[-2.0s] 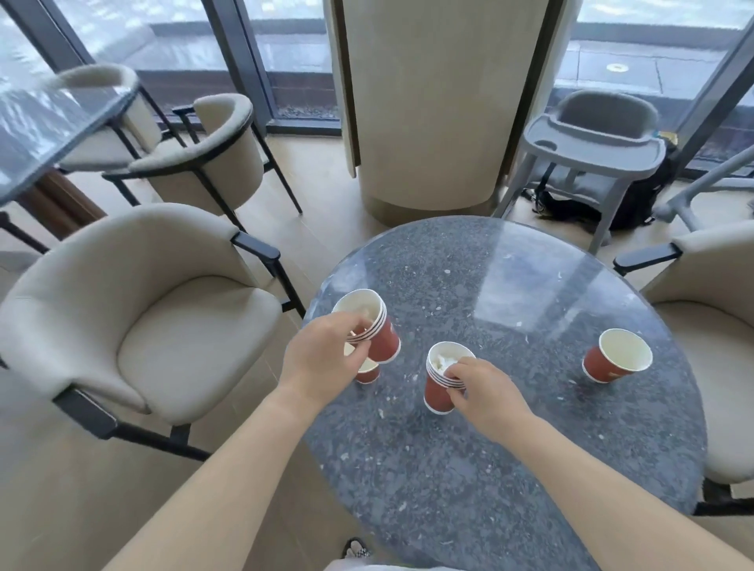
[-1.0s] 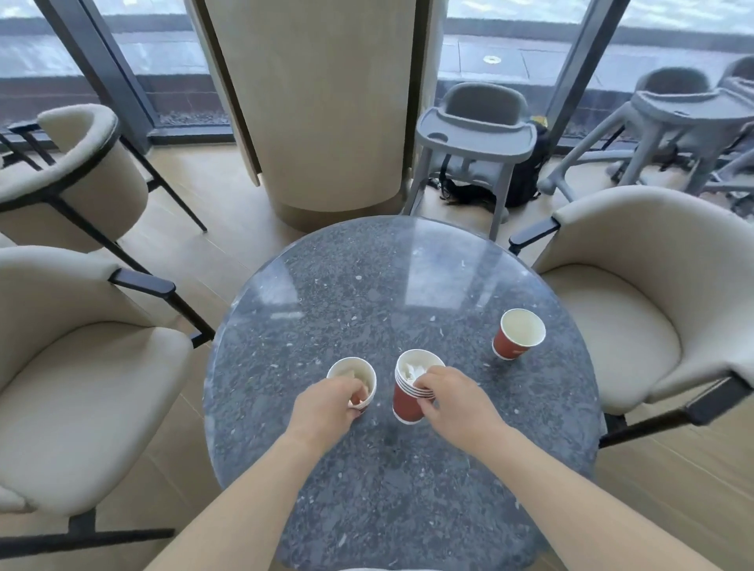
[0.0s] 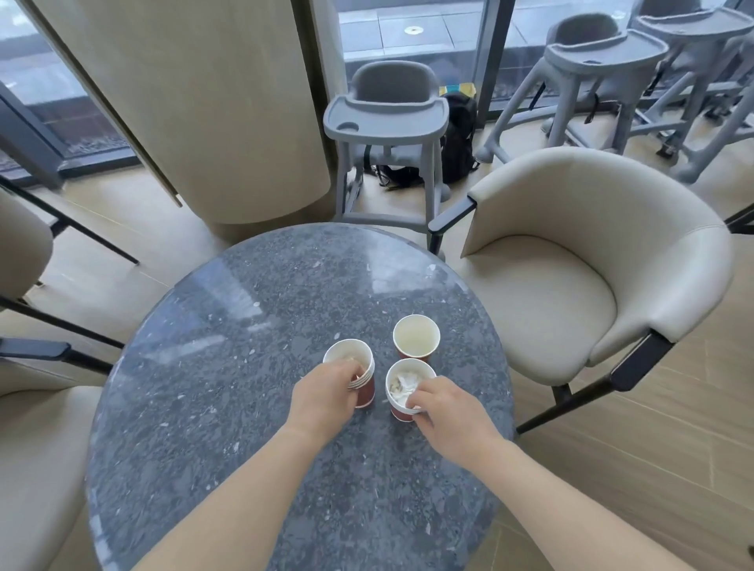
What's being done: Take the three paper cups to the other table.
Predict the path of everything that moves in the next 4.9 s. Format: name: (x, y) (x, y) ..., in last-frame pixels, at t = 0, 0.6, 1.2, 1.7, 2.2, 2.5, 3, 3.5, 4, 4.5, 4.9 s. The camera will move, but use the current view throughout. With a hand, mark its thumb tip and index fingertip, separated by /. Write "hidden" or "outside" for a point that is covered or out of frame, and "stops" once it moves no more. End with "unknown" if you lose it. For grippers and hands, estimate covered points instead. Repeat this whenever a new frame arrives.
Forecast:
stack of red paper cups: (352, 370) (363, 372) (357, 369) (338, 366) (336, 370) (330, 381) (293, 446) (239, 527) (239, 568) outside outside
stack of red paper cups with crumpled tissue: (409, 389) (410, 391) (406, 393) (389, 375) (387, 384) (380, 393) (343, 456) (292, 525) outside outside outside
single red paper cup: (416, 338) (416, 338) (418, 340) (424, 346) (427, 358) (423, 372) (396, 434) (360, 510) outside outside outside
left hand: (346, 387)/(357, 377) (373, 390)/(384, 367) (375, 396)/(391, 389) (364, 385)/(373, 377) (349, 393)/(369, 381) (345, 400)/(363, 393) (312, 446)/(327, 444) (262, 512)/(278, 510) (258, 547)/(281, 547) outside outside
right hand: (414, 407)/(409, 402) (429, 371)/(424, 367) (435, 362)/(419, 353) (429, 364)/(406, 348) (423, 384)/(398, 374) (421, 389)/(397, 381) (391, 452)/(372, 439) (341, 531)/(330, 518) outside outside outside

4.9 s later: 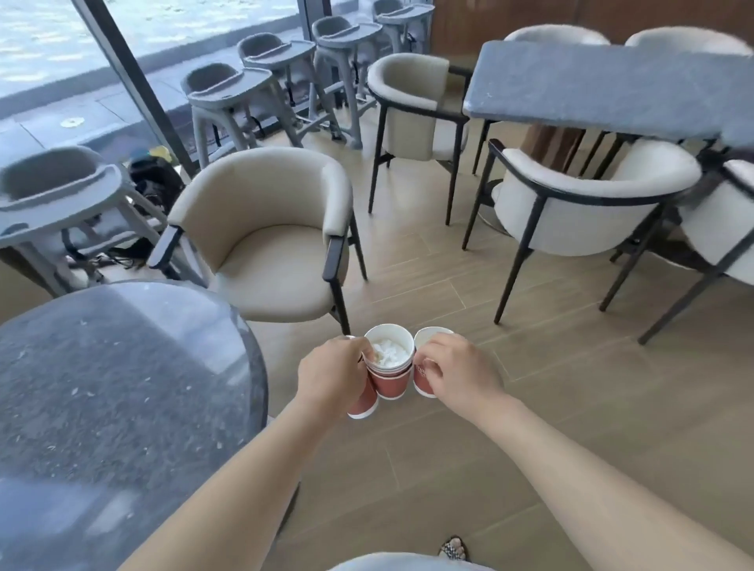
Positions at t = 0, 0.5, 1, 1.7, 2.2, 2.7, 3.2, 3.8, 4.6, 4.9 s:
stack of red paper cups: (356, 378) (531, 332) (621, 266) outside outside outside outside outside outside outside
stack of red paper cups with crumpled tissue: (389, 359) (565, 324) (658, 266) outside outside outside outside outside outside outside
single red paper cup: (432, 360) (619, 332) (707, 282) outside outside outside outside outside outside outside
left hand: (352, 357)/(372, 351) (528, 312)/(545, 314) (624, 253)/(638, 259) outside outside outside outside outside outside outside
right hand: (430, 362)/(416, 364) (616, 340)/(596, 339) (711, 291)/(689, 286) outside outside outside outside outside outside outside

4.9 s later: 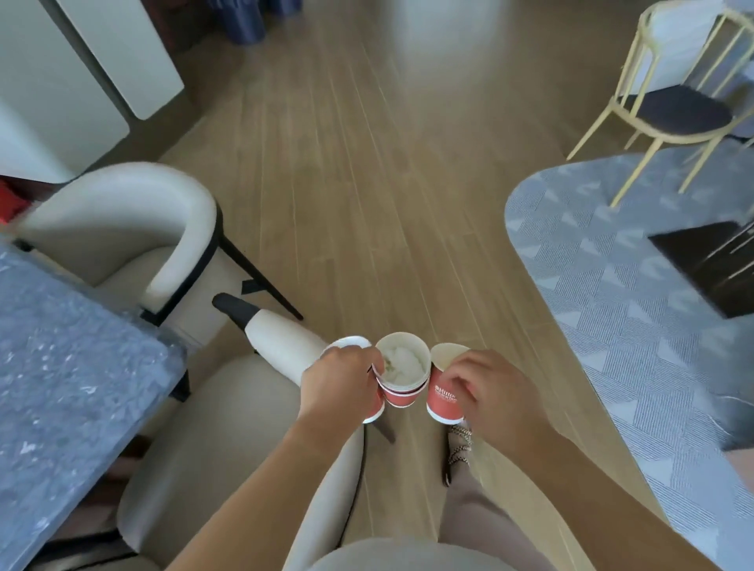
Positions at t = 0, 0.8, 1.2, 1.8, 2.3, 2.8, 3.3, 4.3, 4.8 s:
stack of red paper cups: (358, 378) (391, 144) (359, 74) (356, 16) outside outside outside outside outside
stack of red paper cups with crumpled tissue: (402, 367) (410, 135) (376, 66) (365, 10) outside outside outside outside outside
single red paper cup: (449, 381) (440, 127) (399, 64) (382, 4) outside outside outside outside outside
left hand: (366, 369)/(382, 360) (395, 139)/(398, 137) (360, 68)/(366, 68) (355, 13)/(358, 13) outside outside outside outside outside
right hand: (453, 383)/(445, 388) (437, 131)/(434, 133) (400, 68)/(397, 68) (383, 9)/(380, 8) outside outside outside outside outside

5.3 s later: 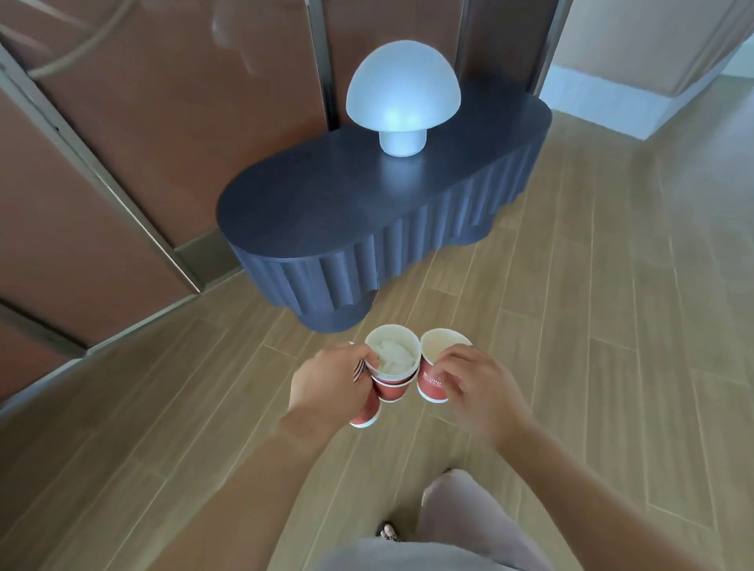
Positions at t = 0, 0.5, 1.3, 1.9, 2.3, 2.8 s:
stack of red paper cups: (359, 390) (364, 232) (303, 155) (282, 164) (284, 172) (283, 178)
stack of red paper cups with crumpled tissue: (392, 361) (385, 213) (324, 147) (300, 156) (305, 167) (308, 173)
single red paper cup: (442, 364) (418, 202) (347, 136) (324, 149) (323, 156) (327, 160)
left hand: (359, 370)/(374, 361) (364, 217)/(372, 213) (310, 150)/(314, 151) (289, 160)/(293, 160) (294, 170)/(296, 170) (292, 186)/(298, 175)
right hand: (446, 378)/(436, 383) (420, 214)/(416, 217) (353, 145)/(349, 145) (330, 155)/(325, 159) (334, 167)/(327, 165) (336, 172)/(329, 168)

